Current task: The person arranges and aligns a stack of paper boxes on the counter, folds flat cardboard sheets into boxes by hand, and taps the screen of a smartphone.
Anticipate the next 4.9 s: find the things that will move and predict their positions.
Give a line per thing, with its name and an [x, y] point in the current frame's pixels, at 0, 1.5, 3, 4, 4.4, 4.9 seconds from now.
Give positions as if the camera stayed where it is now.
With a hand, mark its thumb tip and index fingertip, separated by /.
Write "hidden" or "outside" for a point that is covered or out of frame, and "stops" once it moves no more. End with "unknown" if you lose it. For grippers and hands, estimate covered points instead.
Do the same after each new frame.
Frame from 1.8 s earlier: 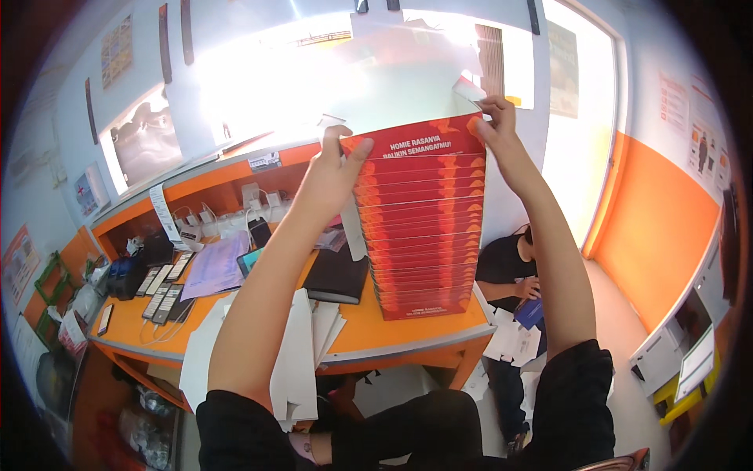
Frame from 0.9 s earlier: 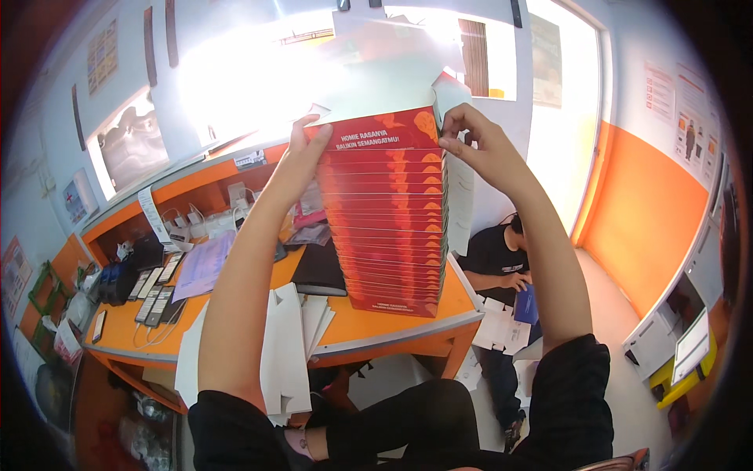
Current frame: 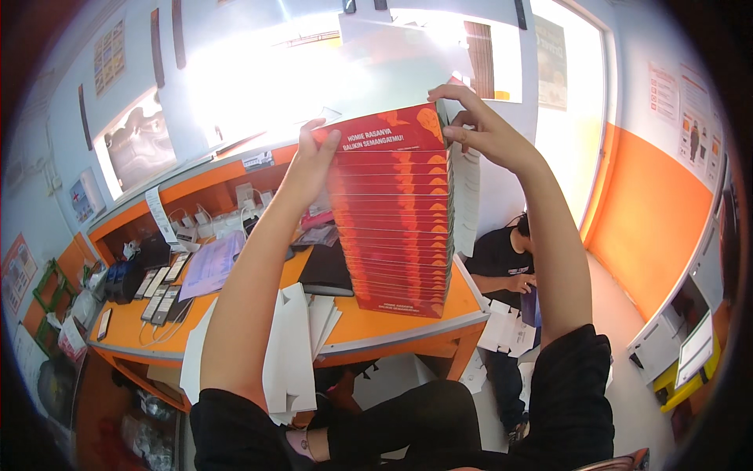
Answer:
stack of nested red and green paper boxes: [393, 212] [393, 220] [411, 225] [413, 227] [415, 229] [411, 233]
left hand: [337, 136]/[325, 124] [342, 130]/[332, 130] [347, 154]/[330, 115] [439, 142]/[409, 119] [437, 124]/[424, 92] [440, 123]/[435, 105]
right hand: [444, 130]/[434, 100] [442, 81]/[458, 111] [519, 95]/[534, 63] [458, 133]/[465, 141] [465, 136]/[469, 140] [464, 134]/[468, 131]

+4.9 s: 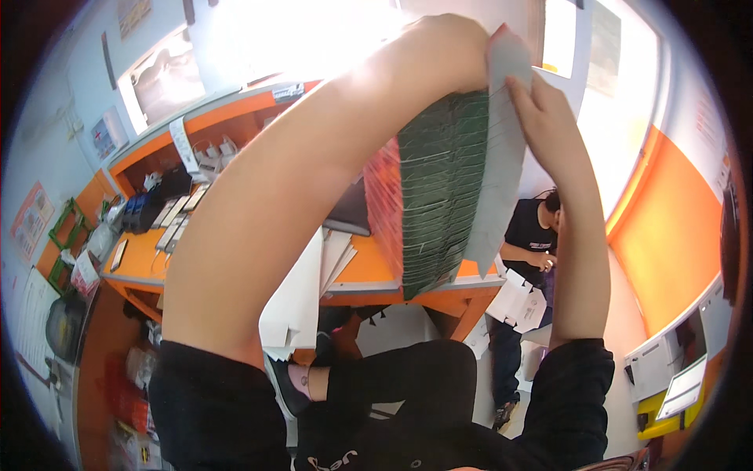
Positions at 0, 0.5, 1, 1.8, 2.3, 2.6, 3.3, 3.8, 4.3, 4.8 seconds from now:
stack of nested red and green paper boxes: [438, 177] [440, 178] [432, 179] [428, 171] [452, 171] [464, 172] [464, 160] [482, 185] [474, 181] [466, 197]
left hand: [482, 70]/[478, 53] [491, 49]/[478, 41] [477, 83]/[466, 77] [389, 70]/[380, 42] [352, 69]/[367, 54] [375, 40]/[400, 37] [396, 90]/[368, 77] [428, 114]/[408, 93] [425, 111]/[405, 101] [422, 114]/[410, 111]
right hand: [506, 84]/[511, 84] [506, 83]/[511, 81] [509, 81]/[514, 90] [485, 53]/[493, 66] [518, 69]/[533, 94] [534, 70]/[536, 89] [535, 50]/[523, 58] [460, 95]/[490, 70] [472, 82]/[471, 61] [447, 79]/[449, 85]

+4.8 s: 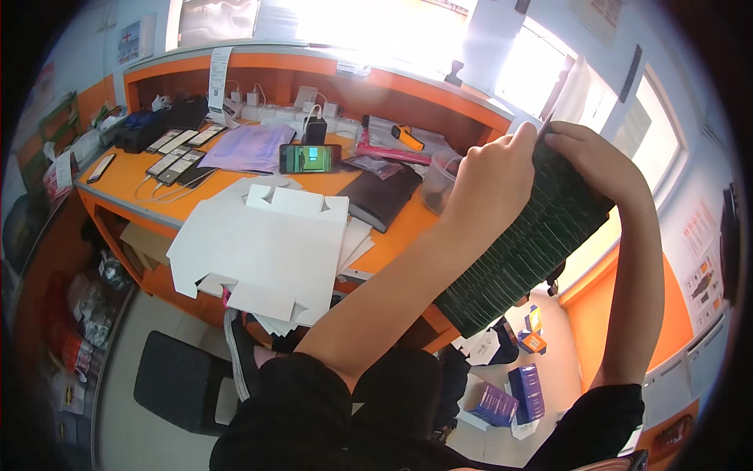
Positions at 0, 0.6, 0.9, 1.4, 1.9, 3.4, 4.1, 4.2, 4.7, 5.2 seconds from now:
stack of nested red and green paper boxes: [529, 230] [528, 242] [518, 226] [522, 273] [535, 216] [491, 183] stops
foldable cardboard box sheet, white inside and red-green outside: [265, 250] [265, 250] [265, 250] [265, 250] [265, 250] [265, 250] [261, 249] [259, 248] [264, 288] [271, 279]
left hand: [524, 153]/[519, 147] [582, 230]/[607, 213] [567, 181]/[560, 157] [544, 185]/[532, 176] [540, 95]/[530, 97] [425, 320]/[435, 295] [344, 411]/[349, 406] [337, 411]/[342, 406] [256, 361]/[261, 337] [250, 352]/[254, 322]
right hand: [553, 137]/[544, 139] [619, 176]/[600, 164] [602, 166]/[586, 155] [582, 185]/[563, 196] [661, 153]/[636, 157] [491, 246]/[522, 234] [341, 305]/[321, 296] [344, 297]/[324, 287] [320, 392]/[304, 361] [329, 377]/[306, 353]

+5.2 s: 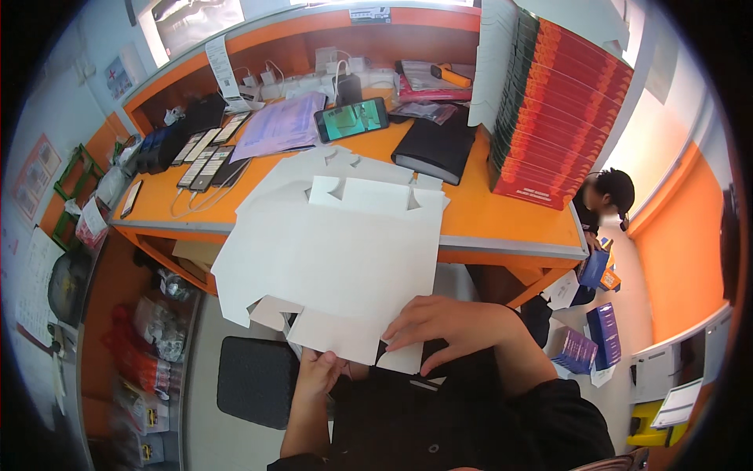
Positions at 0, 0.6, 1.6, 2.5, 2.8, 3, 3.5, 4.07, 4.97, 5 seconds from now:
foldable cardboard box sheet, white inside and red-green outside: [339, 268] [335, 260] [327, 298] [284, 289] [292, 297] [270, 296] [258, 297] [265, 320] [183, 309] [173, 310]
left hand: [330, 352]/[328, 315] [309, 343]/[316, 312] [277, 374]/[300, 325] [258, 338]/[276, 318] [237, 349]/[260, 320] [245, 360]/[255, 326] [249, 389]/[256, 344] [259, 365]/[262, 333] [269, 356]/[215, 349] [261, 352]/[200, 352]
right hand: [422, 366]/[393, 345] [405, 357]/[376, 343] [381, 371]/[379, 367] [350, 401]/[341, 398] [348, 410]/[342, 401] [347, 417]/[336, 401] [348, 402]/[301, 382] [319, 360]/[323, 351] [312, 409]/[281, 375] [311, 413]/[277, 372]

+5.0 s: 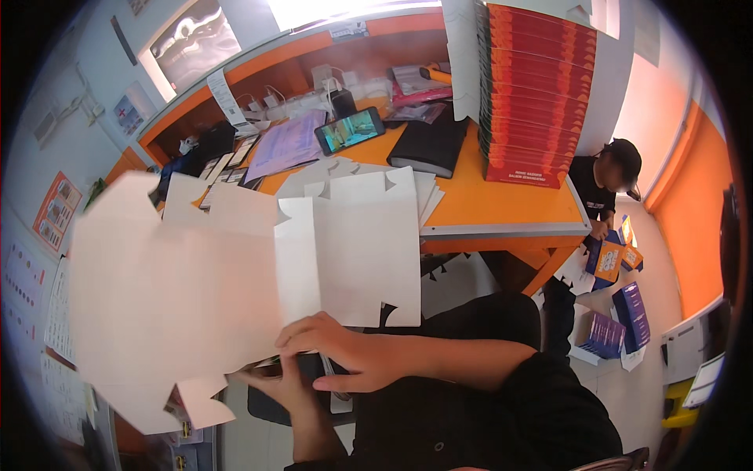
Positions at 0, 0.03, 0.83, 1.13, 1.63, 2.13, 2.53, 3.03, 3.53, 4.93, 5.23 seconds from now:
foldable cardboard box sheet, white inside and red-green outside: [200, 294] [193, 295] [225, 291] [251, 290] [254, 291] [251, 288] [251, 282] [266, 309] [175, 322] [261, 375] [262, 377]
left hand: [283, 347]/[236, 345] [275, 344]/[223, 348] [246, 357]/[180, 363] [264, 359]/[184, 370] [251, 368]/[189, 375] [252, 373]/[190, 376] [254, 366]/[187, 377] [228, 372]/[179, 376] [185, 411]/[161, 391] [188, 397]/[207, 369] [198, 389]/[216, 359]
right hand: [317, 389]/[287, 356] [313, 391]/[282, 353] [242, 376]/[216, 363] [240, 370]/[226, 354] [238, 363]/[221, 339] [238, 368]/[224, 346] [240, 368]/[228, 342] [244, 384]/[227, 362] [276, 343]/[254, 313] [303, 400]/[271, 406] [302, 397]/[269, 400]

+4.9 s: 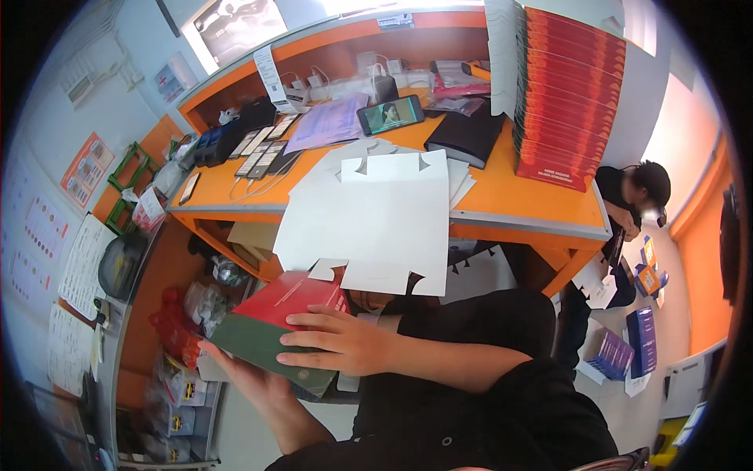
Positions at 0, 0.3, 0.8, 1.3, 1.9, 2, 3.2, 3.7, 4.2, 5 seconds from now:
foldable cardboard box sheet, white inside and red-green outside: [280, 327] [281, 330] [285, 324] [263, 323] [286, 318] [284, 317] [263, 297] [281, 335] [274, 323] [259, 352]
left hand: [203, 342]/[228, 316] [214, 335]/[238, 309] [249, 325]/[243, 298] [261, 318]/[246, 290] [261, 315]/[273, 295] [275, 328]/[257, 298] [246, 347]/[228, 330] [297, 340]/[256, 322] [294, 336]/[257, 312] [275, 365]/[248, 332]
right hand: [317, 357]/[285, 357] [316, 356]/[284, 352] [320, 337]/[298, 326] [335, 298]/[320, 291] [345, 373]/[316, 362] [345, 373]/[307, 335] [357, 361]/[338, 345] [364, 326]/[335, 336] [335, 327]/[309, 329] [311, 363]/[278, 342]

